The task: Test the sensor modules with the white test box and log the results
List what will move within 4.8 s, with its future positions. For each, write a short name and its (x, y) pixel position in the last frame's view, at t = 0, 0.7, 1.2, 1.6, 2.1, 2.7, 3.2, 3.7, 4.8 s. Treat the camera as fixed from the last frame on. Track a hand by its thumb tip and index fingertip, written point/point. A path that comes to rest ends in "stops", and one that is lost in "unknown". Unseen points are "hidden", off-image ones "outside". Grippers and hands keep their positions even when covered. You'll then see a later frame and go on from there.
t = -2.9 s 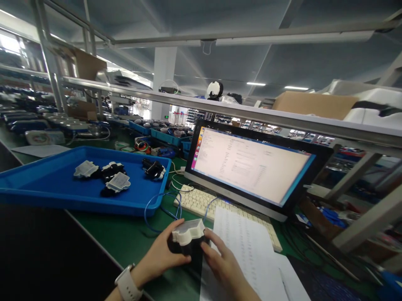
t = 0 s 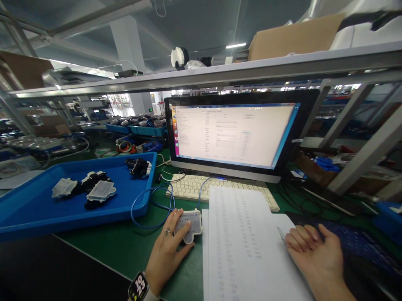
left hand: (187, 239)/(190, 224) (187, 239)/(190, 223) (187, 239)/(190, 223) (187, 240)/(190, 223) (187, 238)/(190, 223) (187, 240)/(190, 223) (187, 240)/(190, 224) (187, 239)/(190, 221) (165, 226)/(164, 223)

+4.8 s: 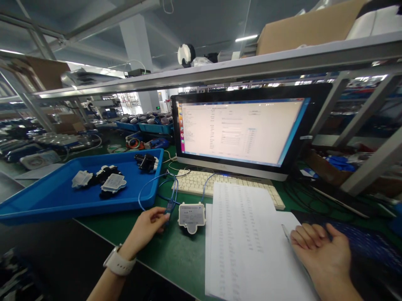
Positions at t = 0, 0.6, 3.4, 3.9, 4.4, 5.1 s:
white pen: (287, 235) (287, 235) (287, 235) (287, 235) (287, 235) (311, 251)
blue probe with cable: (170, 207) (178, 199) (185, 211) (185, 212) (170, 208) (176, 215)
left hand: (171, 217)/(170, 214) (181, 204)/(180, 195) (184, 219)/(186, 207) (184, 218)/(186, 207) (173, 210)/(168, 197) (213, 280)/(221, 272)

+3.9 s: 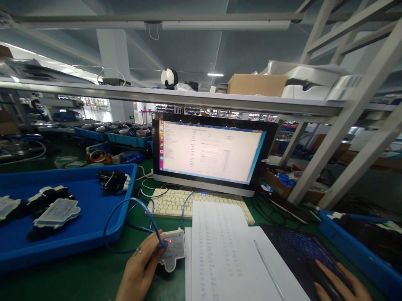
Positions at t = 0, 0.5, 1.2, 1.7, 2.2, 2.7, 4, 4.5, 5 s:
white pen: (269, 269) (269, 269) (291, 275) (251, 279) (249, 278) (249, 277) hidden hidden (270, 275)
blue probe with cable: (161, 242) (142, 240) (150, 249) stops
left hand: (161, 253)/(164, 236) (147, 243)/(141, 226) outside stops

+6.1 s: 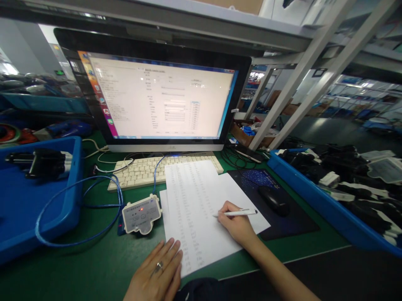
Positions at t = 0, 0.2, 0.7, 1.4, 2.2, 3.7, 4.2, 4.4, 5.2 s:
white pen: (237, 213) (237, 213) (237, 212) (240, 210) (253, 205) (237, 206) stops
white and black sensor module: (142, 215) (142, 215) (142, 215) (142, 215) (77, 199) hidden hidden (1, 183) (1, 183)
white and black sensor module: hidden hidden hidden hidden hidden (400, 167) (330, 182) (287, 190) (143, 220)
left hand: (175, 266)/(185, 253) (175, 266)/(184, 253) (175, 266)/(184, 254) (176, 267)/(185, 253) (84, 211)/(58, 185) unknown
right hand: (220, 214)/(224, 219) (220, 213)/(224, 219) (221, 212)/(225, 218) (223, 210)/(228, 216) (234, 200)/(238, 204) outside unknown

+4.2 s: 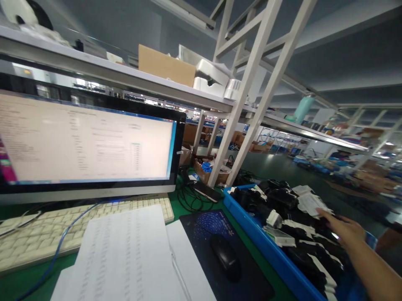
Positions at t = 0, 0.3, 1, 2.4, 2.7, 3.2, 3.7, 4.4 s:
white and black sensor module: (270, 227) (232, 246) outside outside stops

